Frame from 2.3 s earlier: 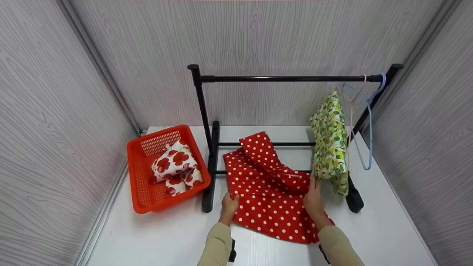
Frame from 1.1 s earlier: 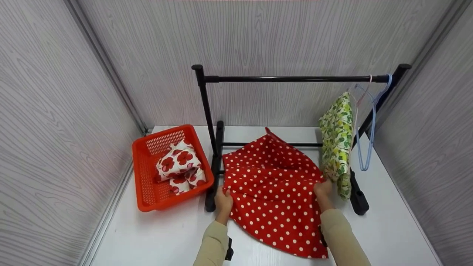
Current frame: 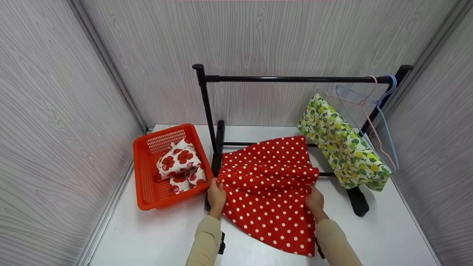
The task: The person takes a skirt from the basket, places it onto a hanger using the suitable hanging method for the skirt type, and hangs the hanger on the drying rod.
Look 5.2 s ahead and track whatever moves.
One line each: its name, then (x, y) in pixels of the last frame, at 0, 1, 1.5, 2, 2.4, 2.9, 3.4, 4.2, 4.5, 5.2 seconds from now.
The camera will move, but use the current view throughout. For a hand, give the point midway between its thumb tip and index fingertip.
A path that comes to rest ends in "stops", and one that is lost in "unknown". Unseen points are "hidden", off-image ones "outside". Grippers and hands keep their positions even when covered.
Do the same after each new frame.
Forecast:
left hand: (217, 178) (265, 216) (266, 214) (267, 212) (271, 217) (272, 217) (275, 224) (279, 226) stops

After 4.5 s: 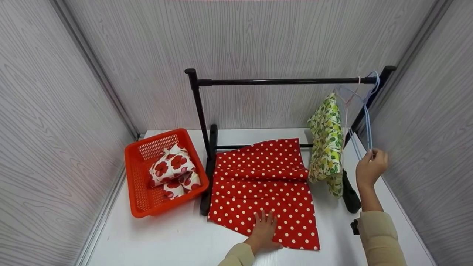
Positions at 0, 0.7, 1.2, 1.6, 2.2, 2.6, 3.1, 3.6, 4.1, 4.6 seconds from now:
red polka-dot skirt: (263, 191) (262, 190) (261, 190) (261, 190) (261, 189) (261, 187) (259, 184) (255, 182) stops
light blue wire hanger: (364, 113) (370, 116) (374, 121) (378, 125) (384, 135) (385, 143) (359, 143) (318, 152) (319, 165) (327, 167)
left hand: (276, 228) (277, 226) (276, 224) (276, 224) (281, 224) (280, 219) (278, 201) (271, 195) (266, 194) (263, 191)
right hand: (366, 146) (369, 150) (372, 160) (377, 166) (378, 185) (376, 200) (356, 196) (322, 190) (323, 194) (329, 197)

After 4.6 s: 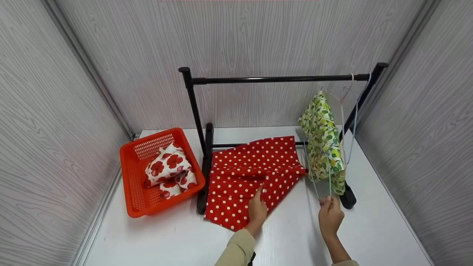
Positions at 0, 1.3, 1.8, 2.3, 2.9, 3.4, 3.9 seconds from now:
light blue wire hanger: (321, 164) (315, 167) (304, 167) (297, 167) (296, 165) (292, 169) (305, 174)
left hand: (259, 188) (254, 169) (262, 173) (275, 182) (285, 194) (281, 200) (286, 197)
right hand: (324, 193) (315, 196) (299, 193) (288, 193) (286, 195) stops

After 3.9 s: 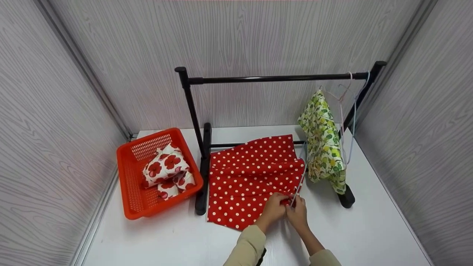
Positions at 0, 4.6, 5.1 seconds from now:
light blue wire hanger: (303, 174) hidden (277, 180)
right hand: (285, 197) (292, 175) unknown

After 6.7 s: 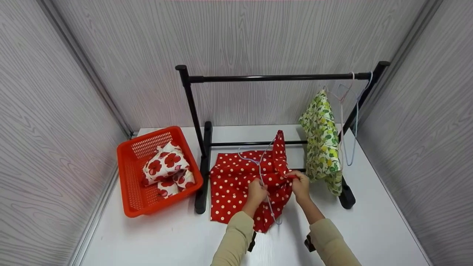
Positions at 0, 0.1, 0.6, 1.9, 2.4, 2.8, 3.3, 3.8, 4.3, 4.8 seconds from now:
red polka-dot skirt: (250, 180) (250, 180) (256, 180) (261, 183) (260, 183) (261, 183) (266, 184) stops
light blue wire hanger: (265, 175) (264, 175) (259, 176) hidden (257, 178) (256, 178) (253, 178) (248, 178) stops
right hand: (285, 171) (286, 171) (290, 169) (305, 180) (285, 200) (278, 200) (292, 192) (304, 201) (308, 205) (312, 203)

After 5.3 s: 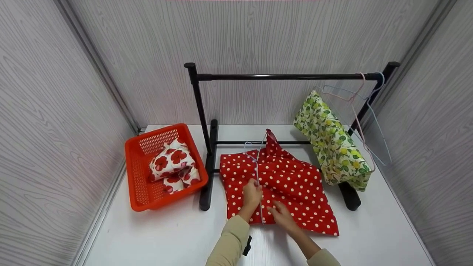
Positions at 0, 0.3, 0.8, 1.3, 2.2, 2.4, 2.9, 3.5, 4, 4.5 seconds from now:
red polka-dot skirt: (278, 187) (280, 187) (280, 188) (282, 188) (280, 182) (280, 177) (279, 179) (279, 184) (276, 187) (271, 191)
light blue wire hanger: (259, 174) (263, 173) (270, 171) (280, 170) (296, 158) (299, 148) (293, 142) (289, 139) (286, 141) (285, 143)
left hand: (257, 182) (262, 182) (268, 183) (262, 183) (263, 189) (260, 187) (247, 181) (230, 160) stops
right hand: (268, 198) (259, 208) (262, 201) (274, 197) (294, 183) (304, 178) (317, 174) (326, 170) (329, 169) (330, 172)

